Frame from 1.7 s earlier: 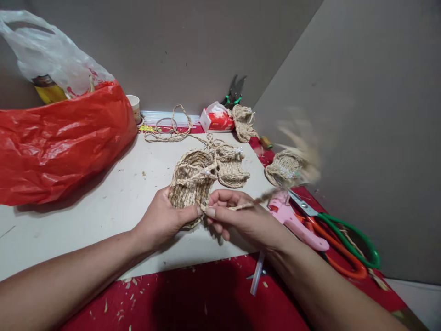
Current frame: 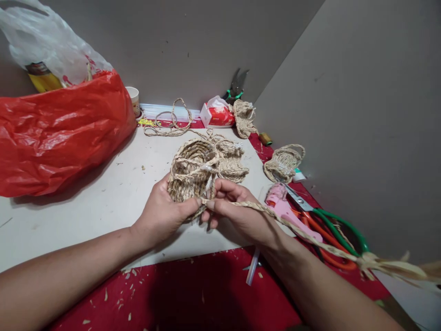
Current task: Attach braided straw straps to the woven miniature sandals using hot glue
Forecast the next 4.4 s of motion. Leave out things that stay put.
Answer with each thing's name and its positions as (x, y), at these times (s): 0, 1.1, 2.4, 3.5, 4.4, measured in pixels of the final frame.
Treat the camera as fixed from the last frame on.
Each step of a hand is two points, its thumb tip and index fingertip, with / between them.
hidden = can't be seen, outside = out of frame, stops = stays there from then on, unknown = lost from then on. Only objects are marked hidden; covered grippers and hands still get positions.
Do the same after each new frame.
woven straw miniature sandal: (192, 177) (185, 179) (183, 177) (186, 179) (186, 180)
braided straw strap: (289, 226) (268, 234) (174, 230) (174, 232) (162, 221)
left hand: (205, 201)/(200, 189) (201, 198)/(198, 192) (202, 197)/(199, 194) (204, 201)/(199, 200) (203, 201)/(201, 200)
right hand: (203, 203)/(212, 203) (199, 202)/(209, 198) (204, 196)/(206, 199) (202, 200)/(203, 208) (204, 200)/(203, 201)

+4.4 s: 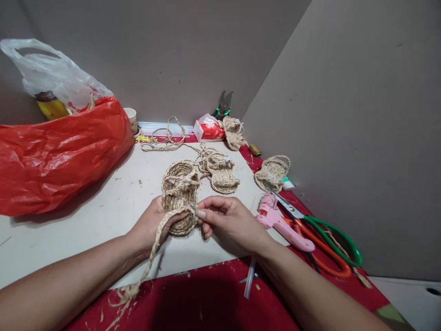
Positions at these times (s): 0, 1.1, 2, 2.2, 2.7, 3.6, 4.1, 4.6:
woven straw miniature sandal: (181, 194) (180, 194) (182, 193) (183, 199) (186, 203) (171, 195) (174, 195) (178, 195)
braided straw strap: (158, 234) (176, 249) (179, 248) (178, 252) (186, 266) (165, 259) (172, 260) (183, 260)
pink hot glue gun: (277, 221) (277, 221) (277, 221) (277, 221) (277, 221) (266, 213) (278, 218) (293, 249)
left hand: (196, 213)/(195, 212) (196, 212)/(194, 217) (197, 208)/(198, 216) (193, 199)/(196, 211) (201, 207)/(200, 218) (184, 199)/(182, 198) (188, 202)/(184, 198) (189, 200)/(188, 199)
right hand: (198, 212)/(197, 213) (198, 215)/(198, 224) (208, 206)/(201, 214) (205, 206)/(203, 214) (199, 214)/(199, 227) (274, 221)/(273, 199) (296, 232)/(291, 204) (253, 257)/(235, 224)

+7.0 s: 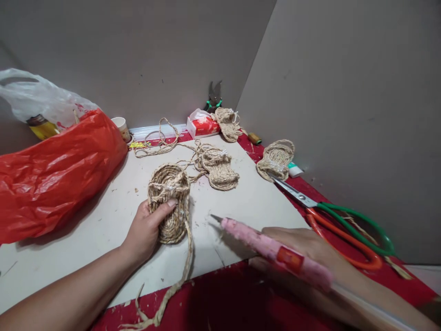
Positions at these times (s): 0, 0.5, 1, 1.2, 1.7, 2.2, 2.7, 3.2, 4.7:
woven straw miniature sandal: (170, 201) (169, 204) (179, 218) (182, 218) (181, 216) (186, 222) (188, 225) (171, 203) (180, 228)
braided straw strap: (185, 275) (188, 289) (196, 306) (196, 305) (190, 299) (194, 299) (208, 300) (171, 269) (173, 300)
pink hot glue gun: (260, 237) (268, 231) (282, 236) stops
left hand: (176, 202)/(177, 201) (181, 215)/(176, 211) (196, 239)/(197, 238) (201, 242)/(199, 239) (198, 236)/(198, 239) (209, 260)/(212, 256) (206, 260)/(208, 246) (174, 207)/(180, 215) (187, 244)/(191, 246)

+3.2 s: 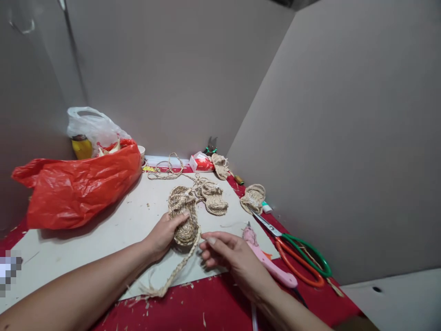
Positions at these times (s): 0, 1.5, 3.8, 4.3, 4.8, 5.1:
woven straw miniature sandal: (183, 215) (190, 236) (204, 252) stops
braided straw strap: (184, 261) (185, 286) (212, 265) (207, 260) (200, 258) (196, 258)
large scissors with green and orange handles: (291, 247) (291, 247) hidden hidden hidden outside
left hand: (191, 214)/(193, 222) (201, 239)/(200, 245) (198, 265)/(192, 270) (198, 258)/(193, 258) (194, 263)/(197, 248) (192, 253)/(195, 244)
right hand: (208, 237)/(202, 238) (220, 278)/(209, 245) unknown

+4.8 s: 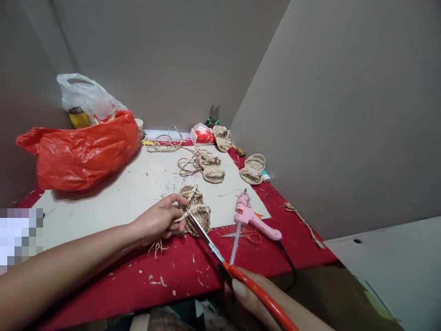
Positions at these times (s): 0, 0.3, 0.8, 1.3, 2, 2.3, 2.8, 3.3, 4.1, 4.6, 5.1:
woven straw miniature sandal: (195, 210) (195, 210) (195, 210) (195, 210) (195, 210) (195, 210) (195, 210) (195, 210) (194, 206) (197, 201) (198, 201)
braided straw strap: (189, 211) (186, 212) (195, 202) (204, 209) (204, 209) (204, 209) (204, 209) (204, 209) (197, 215) (199, 213) (200, 216)
large scissors with green and orange handles: hidden (229, 267) (237, 264) (235, 265) (232, 266) (232, 268) (326, 231) (291, 219) stops
frayed straw offcut: hidden hidden hidden (184, 214) (184, 217) (184, 219) (165, 192) (151, 171) stops
left hand: (184, 216)/(187, 205) (183, 208)/(186, 202) (191, 214)/(189, 215) (194, 218)/(192, 222) (192, 222)/(192, 226) (191, 225)/(191, 231) (162, 169)/(162, 161) (174, 187)/(166, 200) (192, 211)/(187, 220) (197, 212)/(187, 210) (202, 211)/(189, 210)

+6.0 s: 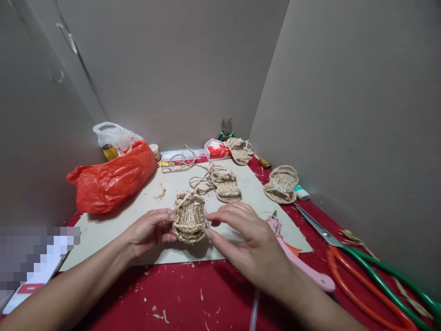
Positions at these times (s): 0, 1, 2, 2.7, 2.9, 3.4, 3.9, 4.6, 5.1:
woven straw miniature sandal: (189, 218) (199, 234) (200, 239) (200, 239) (200, 239) (199, 241) (199, 241) (198, 248) (195, 249)
braided straw strap: (188, 228) (193, 254) (193, 248) (183, 244) (182, 245) (181, 243) (180, 244) (190, 255) (188, 256)
left hand: (179, 219)/(177, 218) (188, 247)/(191, 244) (185, 249)/(187, 237) (181, 252)/(187, 233) (179, 253)/(188, 235) (179, 251)/(188, 240) (179, 251)/(187, 242) (180, 250)/(186, 243) (181, 250)/(180, 237)
right hand: (208, 228)/(206, 223) (191, 253)/(192, 258) (192, 248)/(188, 251) (195, 252)/(189, 260) (194, 252)/(190, 264) (189, 247)/(189, 256) (187, 247)/(188, 257) (210, 274)/(215, 266) (199, 273)/(213, 262)

